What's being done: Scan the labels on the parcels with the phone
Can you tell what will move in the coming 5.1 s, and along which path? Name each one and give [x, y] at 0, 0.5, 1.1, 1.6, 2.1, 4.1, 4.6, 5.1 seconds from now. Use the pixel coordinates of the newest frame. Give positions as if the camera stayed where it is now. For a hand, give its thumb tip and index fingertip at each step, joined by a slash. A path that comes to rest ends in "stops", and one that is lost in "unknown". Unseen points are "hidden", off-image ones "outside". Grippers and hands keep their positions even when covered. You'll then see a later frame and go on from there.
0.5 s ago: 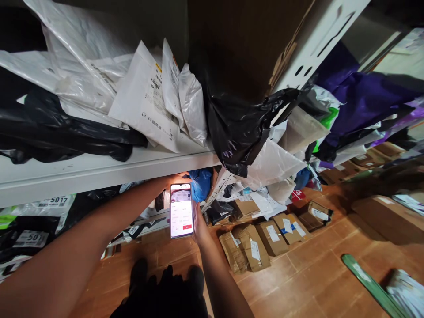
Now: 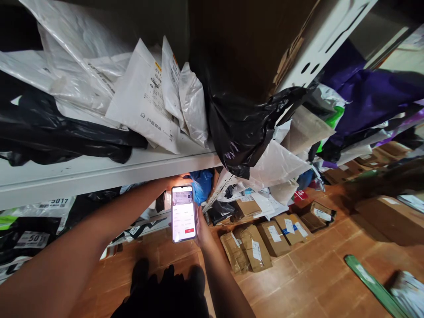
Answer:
smartphone: [184, 214] [184, 218] [184, 216] [186, 219] [191, 223] [217, 248] [210, 238] [217, 249]
blue plastic parcel: [202, 185] [202, 185] [202, 185] [202, 185] [202, 185] [194, 190] [195, 183] [194, 185]
white plastic mailer: [168, 199] [169, 201] [169, 201] [170, 200] [176, 197] [187, 217] stops
left hand: [194, 182]/[193, 180] [189, 190]/[192, 183] [188, 189]/[191, 183] [181, 197]/[192, 183] [180, 200]/[192, 183] [181, 179]/[179, 174] [207, 184]/[210, 166] unknown
right hand: [200, 204]/[183, 202] [202, 208]/[183, 207] [201, 207]/[180, 206] [185, 244]/[188, 212] [190, 247]/[193, 215] [223, 264]/[218, 232] [216, 253]/[213, 228] [223, 260]/[217, 236]

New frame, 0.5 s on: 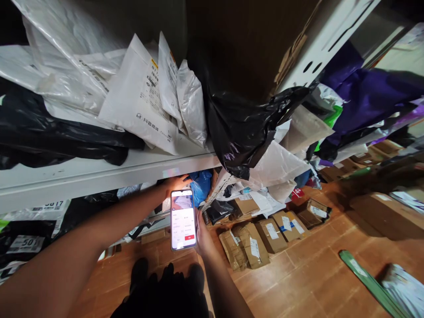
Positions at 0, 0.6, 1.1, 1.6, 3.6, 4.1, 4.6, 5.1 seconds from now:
smartphone: [183, 219] [183, 218] [185, 220] [190, 224] [216, 249] [209, 239] [216, 249] [217, 262]
blue plastic parcel: [201, 185] [201, 185] [201, 185] [201, 185] [192, 190] [193, 183] [192, 186] [191, 188]
white plastic mailer: [168, 202] [168, 202] [169, 201] [175, 198] [186, 219] stops
left hand: [188, 190]/[191, 183] [187, 189]/[190, 183] [180, 197]/[191, 182] [178, 200]/[191, 183] [180, 179]/[177, 174] [206, 184]/[209, 166] unknown
right hand: [201, 209]/[181, 208] [200, 208]/[179, 206] [185, 245]/[187, 213] [189, 249]/[192, 216] [223, 264]/[217, 233] [216, 253]/[212, 228] [223, 260]/[216, 236] [225, 273]/[218, 246]

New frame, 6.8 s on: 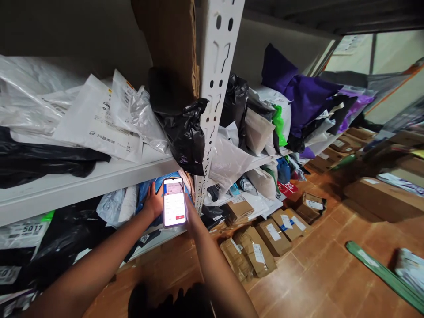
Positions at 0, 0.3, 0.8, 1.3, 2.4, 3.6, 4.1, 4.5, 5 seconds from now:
smartphone: [174, 202] [174, 201] [174, 203] [179, 211] [210, 262] [176, 201] [175, 200] [180, 207] [208, 243]
blue plastic parcel: [154, 192] [150, 192] [150, 192] [155, 193] [174, 200] [150, 207] stops
small pale labeled parcel: [186, 180] [186, 180] [186, 180] [186, 180] [184, 188] hidden [163, 192] [168, 191] [175, 192]
left hand: [166, 199]/[170, 190] [166, 199]/[169, 191] [167, 201]/[169, 191] [166, 200]/[169, 189] [186, 176]/[183, 172] unknown
right hand: [184, 191]/[173, 191] [186, 191]/[173, 191] [177, 208]/[176, 194] [179, 234]/[182, 199] [217, 280]/[211, 250] [191, 191]/[176, 188] [188, 192]/[177, 187] [180, 229]/[183, 197] [205, 261]/[214, 230]

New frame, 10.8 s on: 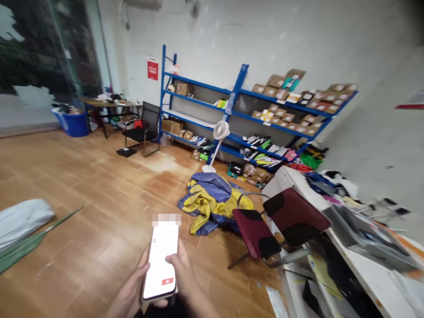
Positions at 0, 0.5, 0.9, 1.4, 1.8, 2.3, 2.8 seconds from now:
left hand: [154, 265]/[149, 244] [153, 266]/[147, 243] [155, 261]/[149, 241] [158, 267]/[151, 243] [155, 264]/[152, 239] [156, 258]/[150, 240] [135, 298]/[147, 238]
right hand: [163, 258]/[163, 243] [168, 259]/[164, 243] [171, 261]/[164, 243] [169, 249]/[167, 241] [171, 259]/[165, 245] [160, 285]/[163, 246] [164, 268]/[157, 243]

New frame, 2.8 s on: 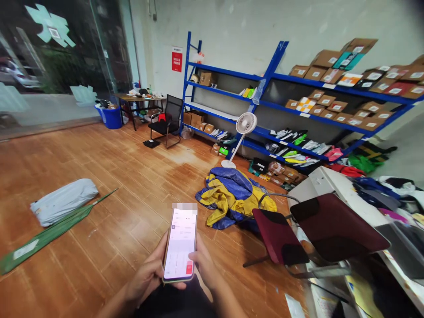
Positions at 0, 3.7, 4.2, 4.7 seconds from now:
smartphone: [181, 244] [64, 200] [55, 203] [56, 203]
left hand: [163, 276]/[172, 224] [79, 205]/[65, 207] [80, 206]/[71, 207] [79, 205]/[70, 208]
right hand: [188, 255]/[182, 231] [57, 199]/[59, 204] [47, 202]/[49, 206] [48, 202]/[50, 206]

